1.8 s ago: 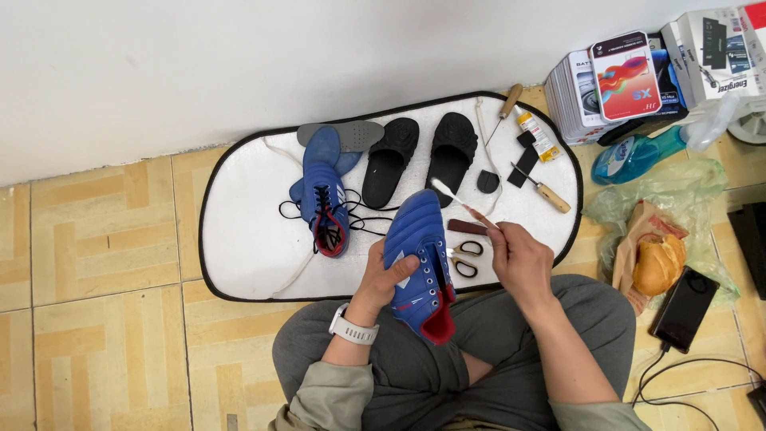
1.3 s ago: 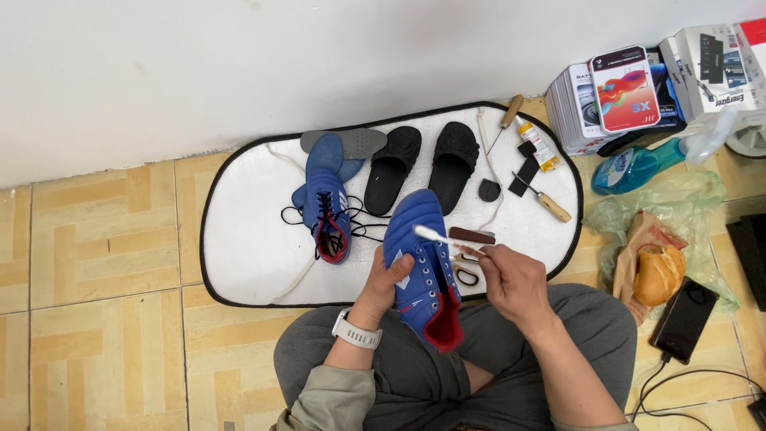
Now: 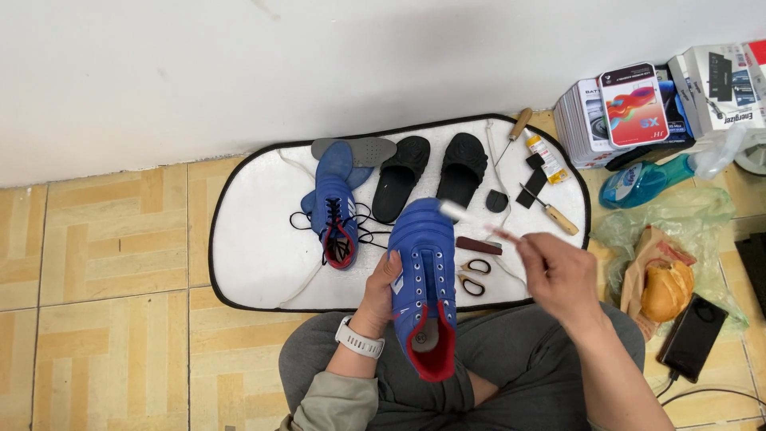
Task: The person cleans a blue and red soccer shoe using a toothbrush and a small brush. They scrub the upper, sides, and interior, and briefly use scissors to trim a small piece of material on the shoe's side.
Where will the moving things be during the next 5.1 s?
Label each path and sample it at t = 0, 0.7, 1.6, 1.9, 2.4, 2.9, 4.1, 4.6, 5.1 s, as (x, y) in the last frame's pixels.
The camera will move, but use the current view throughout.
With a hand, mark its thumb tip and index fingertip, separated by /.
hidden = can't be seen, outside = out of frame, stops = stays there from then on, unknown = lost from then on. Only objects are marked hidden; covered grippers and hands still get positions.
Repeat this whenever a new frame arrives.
unlaced blue and red soccer shoe: (424, 285) (423, 273) (424, 280) (422, 280) (419, 280) (424, 289) (428, 275) (433, 278) (422, 264)
white-headed toothbrush: (488, 227) (468, 285) (500, 237) (483, 274) (474, 321) (506, 227) (477, 250) (492, 219) (500, 219)
left hand: (394, 243)/(419, 237) (404, 231)/(409, 211) (405, 237)/(409, 215) (402, 238)/(406, 215) (398, 239)/(404, 219) (407, 246)/(414, 223) (409, 251)/(406, 233) (415, 260)/(411, 244) (398, 237)/(393, 223)
right hand: (521, 243)/(515, 248) (505, 284)/(501, 289) (540, 256)/(533, 259) (516, 282)/(508, 281) (502, 306)/(499, 317) (538, 243)/(531, 243) (500, 266)/(492, 267) (512, 246)/(511, 252) (520, 243)/(518, 256)

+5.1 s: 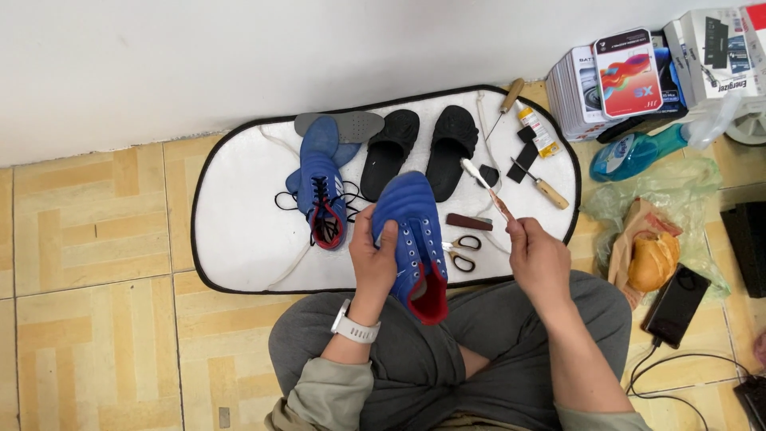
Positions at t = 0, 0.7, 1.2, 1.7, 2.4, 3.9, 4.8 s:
unlaced blue and red soccer shoe: (413, 245) (408, 243) (415, 262) (432, 272) (430, 276) (442, 280) (438, 274)
white-headed toothbrush: (493, 196) (503, 216) stops
gold-handled scissors: (457, 250) (453, 250) (498, 242) (531, 227) (526, 231) (521, 231) (494, 237)
left hand: (387, 218)/(382, 204) (385, 218)/(379, 200) (397, 227)/(396, 207) (426, 234)/(428, 216) (430, 236)/(431, 219) (433, 239)/(438, 225) (424, 230)/(429, 217)
right hand: (514, 222)/(512, 235) (468, 257)/(467, 245) (517, 254)/(507, 249) (527, 261)/(543, 229) (527, 257)/(545, 234) (521, 255)/(537, 244) (486, 264)/(497, 254)

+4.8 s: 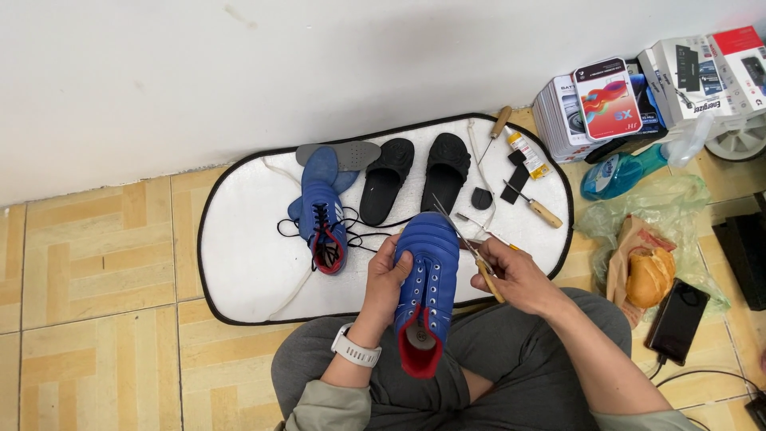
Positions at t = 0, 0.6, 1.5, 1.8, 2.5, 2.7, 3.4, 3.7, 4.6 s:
unlaced blue and red soccer shoe: (425, 290) (425, 290) (406, 284) (402, 286) (421, 257) (428, 223) (361, 227) (358, 231) (366, 240)
gold-handled scissors: (473, 251) (485, 249) (506, 255) (506, 259) (496, 260) (522, 255) (470, 281) (456, 289) (463, 302)
left hand: (410, 248)/(416, 235) (412, 250)/(418, 236) (416, 255)/(421, 243) (414, 255)/(415, 245) (436, 253)/(425, 231) (439, 278)/(407, 280) (398, 241)/(384, 218) (401, 247)/(394, 231) (414, 263)/(401, 241)
right hand: (471, 279)/(483, 269) (479, 282)/(496, 268) (523, 279)/(536, 267) (521, 283)/(525, 270) (466, 267)/(483, 249) (483, 253)/(510, 248) (452, 306)/(482, 289) (444, 316)/(470, 302) (451, 330)/(486, 314)

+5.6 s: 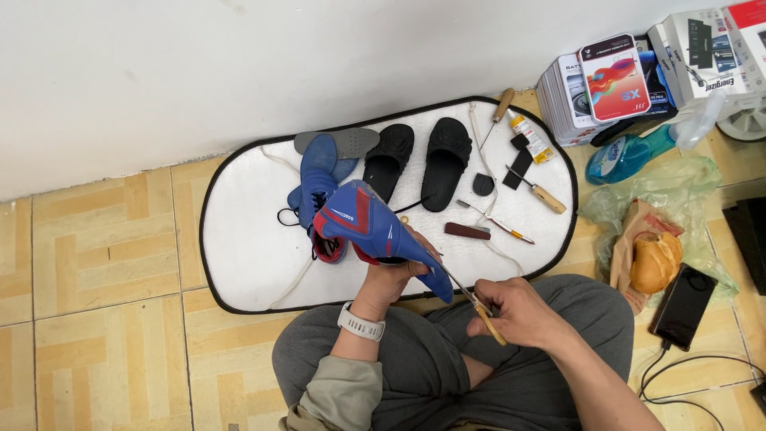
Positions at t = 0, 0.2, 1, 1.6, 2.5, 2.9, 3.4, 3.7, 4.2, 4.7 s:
unlaced blue and red soccer shoe: (382, 235) (382, 234) (395, 241) (422, 238) (419, 268) (373, 233) (375, 241) (377, 246) (393, 255) (398, 256)
white-headed toothbrush: (496, 221) (496, 221) (496, 221) (496, 221) (496, 221) (496, 221) (496, 221) (487, 227) (431, 235) (405, 236)
gold-handled scissors: (472, 297) (474, 297) (488, 264) (444, 292) (516, 194) (509, 222) stops
left hand: (432, 265)/(424, 244) (432, 265)/(424, 244) (440, 281)/(431, 251) (405, 279)/(398, 205) (429, 297)/(422, 261) (373, 235)/(370, 221) (370, 250)/(378, 229) (345, 219)/(396, 218) (352, 215)/(397, 226) (365, 218)/(406, 227)
right hand: (460, 332)/(490, 315) (459, 331)/(493, 317) (460, 292)/(477, 262) (468, 269)/(463, 269) (497, 216)/(512, 208) (520, 243)/(532, 224) (513, 231)/(519, 220) (498, 240)/(504, 239) (486, 253)/(474, 251) (464, 250)/(459, 261)

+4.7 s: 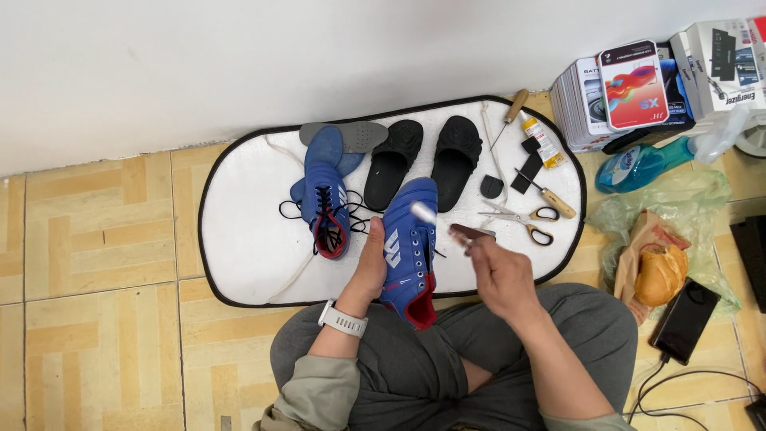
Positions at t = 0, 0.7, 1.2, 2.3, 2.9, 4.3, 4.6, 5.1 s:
white-headed toothbrush: (451, 233) (455, 223) (472, 201) (478, 186) (486, 187) (481, 207) (474, 218) (481, 198)
left hand: (379, 212)/(418, 222) (393, 219)/(414, 219) (386, 218)/(413, 210) (388, 214)/(410, 208) (384, 202)/(412, 225) (389, 200)/(420, 221) (372, 207)/(393, 219) (385, 211)/(400, 216)
right hand: (477, 248)/(470, 260) (471, 245)/(466, 258) (489, 229)/(489, 234) (479, 221)/(483, 225) (478, 226)/(475, 226) (469, 233)/(457, 246) (464, 242)/(456, 257) (481, 234)/(473, 237)

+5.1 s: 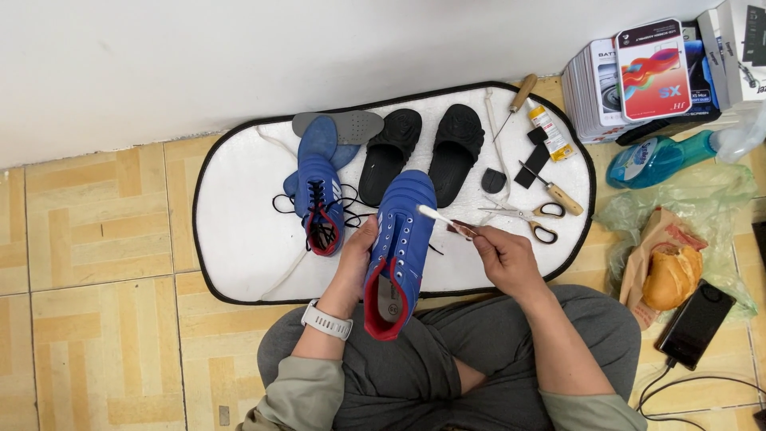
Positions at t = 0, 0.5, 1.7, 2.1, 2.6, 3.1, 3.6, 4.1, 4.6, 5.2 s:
unlaced blue and red soccer shoe: (399, 250) (407, 257) (397, 278) (397, 276) (399, 270) (397, 269) (410, 265) (406, 272) (402, 270) (395, 272)
white-headed toothbrush: (457, 226) (458, 226) (456, 258) (480, 221) (434, 244) (459, 232) (479, 209) (490, 212) (441, 290) (431, 315)
left hand: (376, 212)/(393, 217) (389, 213)/(403, 211) (375, 237)/(395, 229) (370, 238)/(393, 230) (374, 240)/(390, 232) (368, 239)/(385, 233) (376, 234)/(394, 228) stops
right hand: (477, 237)/(469, 240) (487, 236)/(487, 253) (483, 265)/(476, 274) (502, 250)/(501, 254) (453, 263)/(454, 266) (476, 260)/(472, 257) (495, 238)/(488, 240) (515, 239)/(512, 242) (466, 295)/(465, 305) (454, 310)/(449, 313)

